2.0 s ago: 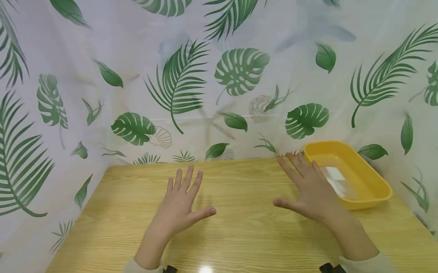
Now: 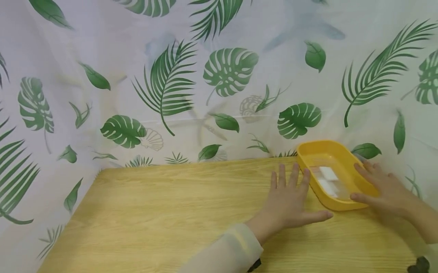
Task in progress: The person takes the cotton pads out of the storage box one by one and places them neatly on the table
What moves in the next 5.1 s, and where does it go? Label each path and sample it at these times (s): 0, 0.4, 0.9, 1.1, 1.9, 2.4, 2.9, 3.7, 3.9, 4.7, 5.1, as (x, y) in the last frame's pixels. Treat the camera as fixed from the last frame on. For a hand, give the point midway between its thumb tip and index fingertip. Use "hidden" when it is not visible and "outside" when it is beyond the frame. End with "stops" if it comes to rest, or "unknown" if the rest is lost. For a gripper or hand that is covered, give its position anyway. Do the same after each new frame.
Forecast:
yellow plastic storage box: (337, 175) (337, 175) (337, 175) (337, 175) (331, 177) (323, 178) (305, 180) (283, 182) (278, 183) (266, 184) (261, 184)
cotton pad in clear bag: (327, 174) (327, 174) (327, 174) (328, 174) (322, 177) (315, 177) (301, 178) (283, 180) (279, 180) (267, 181) (263, 181)
cotton pad in clear bag: (329, 187) (329, 187) (329, 187) (329, 187) (320, 190) (313, 191) (299, 192) (278, 193) (274, 194) (262, 195) (258, 195)
left hand: (317, 185) (326, 182) (328, 181) (328, 180) (324, 178) (317, 179) (304, 180) (284, 182) unknown
right hand: (349, 175) (347, 172) (343, 171) (343, 172) (338, 178) (331, 179) (316, 180) (296, 181) (292, 182) (282, 182) (279, 182)

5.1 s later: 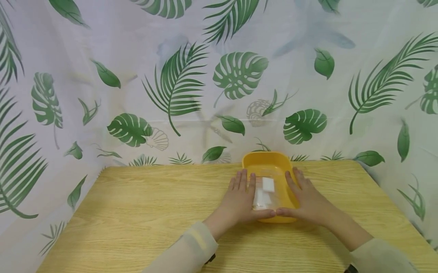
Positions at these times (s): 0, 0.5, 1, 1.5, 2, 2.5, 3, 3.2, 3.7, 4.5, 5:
yellow plastic storage box: (270, 187) (261, 187) (250, 189) (239, 189) (230, 190) (221, 192) (217, 192) (213, 193) (206, 195) stops
cotton pad in clear bag: (268, 184) (259, 185) (249, 186) (238, 187) (230, 187) (224, 188) (218, 189) (215, 190) (208, 190) (205, 193) (205, 193)
cotton pad in clear bag: (263, 198) (253, 199) (241, 200) (230, 201) (222, 201) (214, 202) (208, 203) (205, 204) (197, 206) (193, 209) (193, 209)
left hand: (267, 187) (255, 187) (245, 188) (234, 190) unknown
right hand: (284, 186) (276, 187) (265, 187) unknown

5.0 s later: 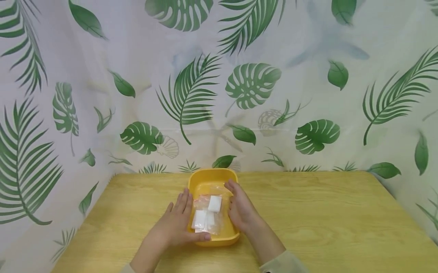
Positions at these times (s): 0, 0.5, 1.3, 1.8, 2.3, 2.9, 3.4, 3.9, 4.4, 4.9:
cotton pad in clear bag: (215, 202) (215, 202) (209, 207) (201, 209) (201, 210) (212, 201) (226, 199) (232, 195) (237, 193) (241, 191)
right hand: (233, 178) (228, 181) (215, 188) (216, 186) (212, 192) (225, 185) (238, 183) (244, 179) (248, 176) (251, 175)

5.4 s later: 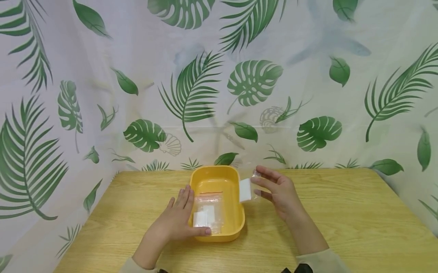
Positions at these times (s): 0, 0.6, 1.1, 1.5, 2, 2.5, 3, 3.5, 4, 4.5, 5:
cotton pad in clear bag: (248, 186) (253, 184) (253, 183) (253, 187) (252, 193) (252, 198) stops
right hand: (258, 170) (264, 168) (266, 168) (265, 173) (264, 177) (264, 180) (262, 183) (263, 185) (259, 181) (252, 175) (233, 174)

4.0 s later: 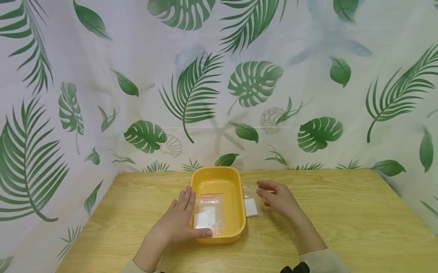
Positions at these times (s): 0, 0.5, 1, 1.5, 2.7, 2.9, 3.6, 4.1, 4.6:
right hand: (260, 182) (253, 176) (233, 175) (227, 181) (224, 184) stops

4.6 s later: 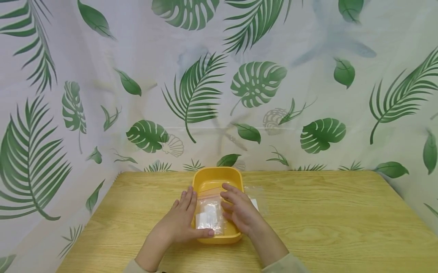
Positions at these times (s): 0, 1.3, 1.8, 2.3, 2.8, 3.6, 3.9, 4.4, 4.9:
cotton pad in clear bag: (210, 215) (209, 215) (209, 215) (210, 210) (220, 206) (236, 198) (239, 197) (242, 196) (246, 194)
right hand: (228, 185) (221, 187) (217, 193) (224, 186) (234, 183) (250, 178) (252, 176) (255, 175) (259, 173)

